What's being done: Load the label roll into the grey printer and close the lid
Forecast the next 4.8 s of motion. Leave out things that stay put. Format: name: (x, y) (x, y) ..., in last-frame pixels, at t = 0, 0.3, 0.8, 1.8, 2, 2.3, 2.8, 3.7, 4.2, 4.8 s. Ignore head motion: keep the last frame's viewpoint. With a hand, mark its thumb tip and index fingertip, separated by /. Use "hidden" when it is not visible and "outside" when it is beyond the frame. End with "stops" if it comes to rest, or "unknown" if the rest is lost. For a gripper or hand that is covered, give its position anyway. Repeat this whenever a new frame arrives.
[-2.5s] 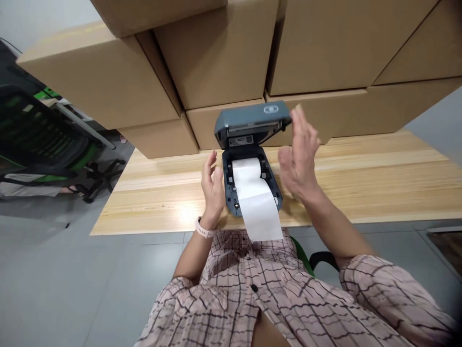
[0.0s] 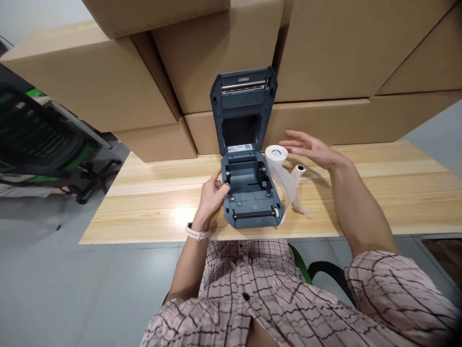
grey label printer with hinged lid: (247, 156) (247, 155) (245, 155) (244, 154) (244, 154) (244, 154) (244, 154) (244, 154) (246, 156) (255, 173)
small white paper roll with black core: (300, 172) (299, 179) (363, 202) (239, 191) (238, 191) (242, 189) (243, 188) (245, 189) (250, 191) (253, 191)
left hand: (228, 185)/(223, 167) (228, 185)/(224, 167) (227, 185)/(224, 167) (229, 185)/(225, 167) (229, 184)/(224, 168) (229, 184)/(224, 167) (232, 183)/(218, 161) (235, 182)/(224, 159) (270, 245)/(276, 216) (256, 266)/(268, 259)
right hand: (290, 155)/(284, 135) (298, 185)/(286, 173) (350, 192)/(287, 174) (262, 238)/(241, 201) (271, 241)/(242, 198) (260, 205)/(238, 200) (263, 220)/(241, 213) (270, 225)/(241, 215) (298, 164)/(290, 143) (301, 129)/(264, 130)

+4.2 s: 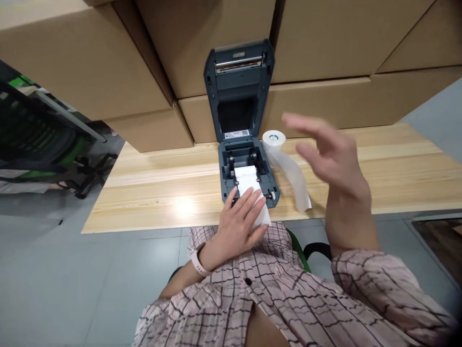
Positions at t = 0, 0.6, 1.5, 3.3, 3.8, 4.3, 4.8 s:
grey label printer with hinged lid: (241, 138) (250, 155) (246, 169) (250, 159) (240, 141) stops
small white paper roll with black core: (245, 173) (249, 173) hidden (245, 174) (245, 173) (244, 173) (320, 145)
left hand: (266, 226)/(272, 198) (253, 245)/(264, 238) (240, 184)/(222, 161) (256, 216)/(256, 232) (219, 167)/(214, 175) (229, 170)/(217, 172) (227, 171)/(219, 161)
right hand: (293, 143)/(285, 122) (295, 104)/(259, 110) (263, 186)/(273, 158) (276, 175)/(284, 114) (251, 57)/(251, 32) (235, 172)/(237, 175) (321, 154)/(309, 133)

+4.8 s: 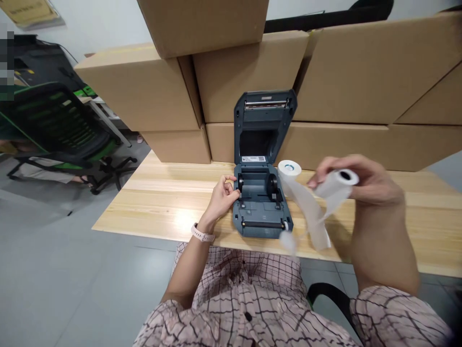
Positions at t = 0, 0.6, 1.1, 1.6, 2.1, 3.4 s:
grey label printer with hinged lid: (258, 165) (259, 165) (258, 164) (257, 156) (258, 163) (259, 164)
large white label roll: (289, 172) (289, 172) (289, 170) (255, 181) (252, 188) (253, 187)
small white paper roll with black core: (341, 183) (313, 190) stops
left hand: (241, 191)/(235, 181) (240, 191)/(237, 183) (241, 192)/(236, 173) stops
right hand: (342, 193)/(330, 170) (320, 189)/(311, 167) (292, 180)/(284, 163) (254, 193)/(250, 178) (246, 200)/(245, 185) (253, 238)/(243, 212)

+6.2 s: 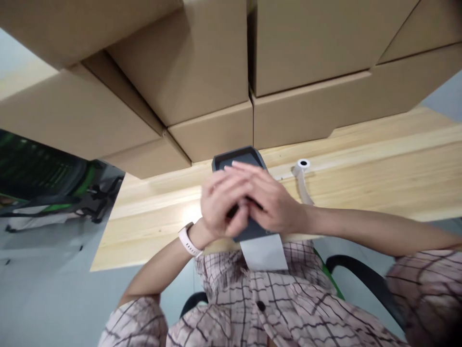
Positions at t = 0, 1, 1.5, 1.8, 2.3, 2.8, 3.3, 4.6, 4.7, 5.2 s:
grey label printer with hinged lid: (243, 188) (243, 198) (243, 198) (246, 198) (238, 171) (236, 155) (237, 150) (239, 156) stops
large white label roll: hidden hidden hidden hidden (242, 183) (242, 183) (241, 181) (270, 154) stops
small white paper roll with black core: (302, 167) (302, 167) (302, 167) (302, 167) (302, 167) (302, 167) (302, 167) (299, 168) (297, 171) (240, 196)
left hand: (249, 202)/(243, 185) (233, 243)/(239, 253) unknown
right hand: (241, 206)/(222, 187) (257, 221)/(247, 212) (284, 222)/(274, 189) (294, 222)/(276, 188) (260, 145)/(270, 86) (232, 118)/(239, 73) (239, 194)/(225, 167) (299, 177)/(287, 166) (300, 181)/(291, 174) (237, 200)/(227, 188)

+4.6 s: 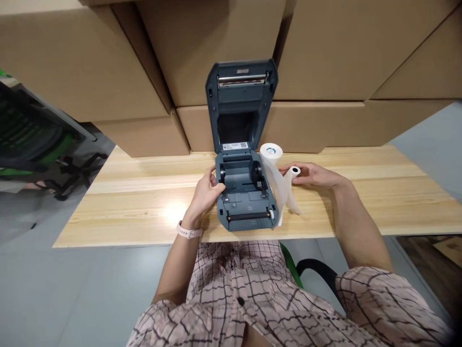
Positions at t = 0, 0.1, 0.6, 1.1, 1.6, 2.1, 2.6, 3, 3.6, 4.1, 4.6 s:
grey label printer with hinged lid: (241, 152) (241, 151) (241, 152) (241, 152) (241, 152) (241, 152) (241, 152) (246, 172) (245, 186) stops
small white paper roll with black core: (294, 173) (293, 175) (241, 188) (238, 188) (241, 189) (243, 190) (244, 191) (247, 194) stops
left hand: (223, 187)/(222, 166) (223, 187)/(222, 167) (224, 186)/(222, 167) (225, 186)/(222, 167) (229, 183)/(221, 166) (237, 196)/(236, 177) (253, 245)/(261, 226) (223, 253)/(235, 239) (232, 205)/(217, 179) (237, 234)/(243, 255) (260, 236)/(256, 248)
right hand: (292, 182)/(282, 171) (293, 186)/(284, 178) (235, 192)/(225, 181) (241, 210)/(229, 190) (243, 215)/(240, 206) (243, 216)/(239, 210) (287, 76)/(278, 57) (323, 132)/(271, 124) (264, 203)/(261, 183) (267, 202)/(253, 188) (263, 207)/(249, 199)

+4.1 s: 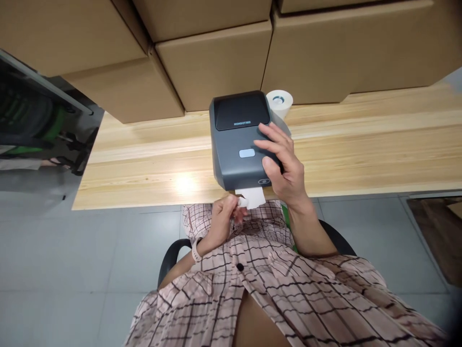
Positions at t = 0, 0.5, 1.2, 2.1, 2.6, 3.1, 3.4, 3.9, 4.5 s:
grey label printer with hinged lid: (243, 143) (243, 143) (241, 122) (240, 106) (240, 110) (239, 112) (240, 111) (240, 111) (239, 98)
large white label roll: (279, 103) (279, 103) (279, 103) (279, 103) (279, 103) (279, 103) (276, 106) (259, 118) (237, 133)
small white paper roll with black core: (240, 145) (240, 145) (240, 145) (240, 147) (348, 112) (302, 128) stops
left hand: (234, 193)/(241, 213) (258, 194)/(254, 207) (197, 142)/(199, 143) (228, 143)/(215, 125) (219, 145)/(220, 127) stops
right hand: (267, 158)/(251, 143) (261, 163)/(247, 156) (290, 148)/(278, 56) (233, 146)/(231, 148) (356, 116)/(355, 84) (306, 133)/(294, 110) (284, 122)/(270, 97) unknown

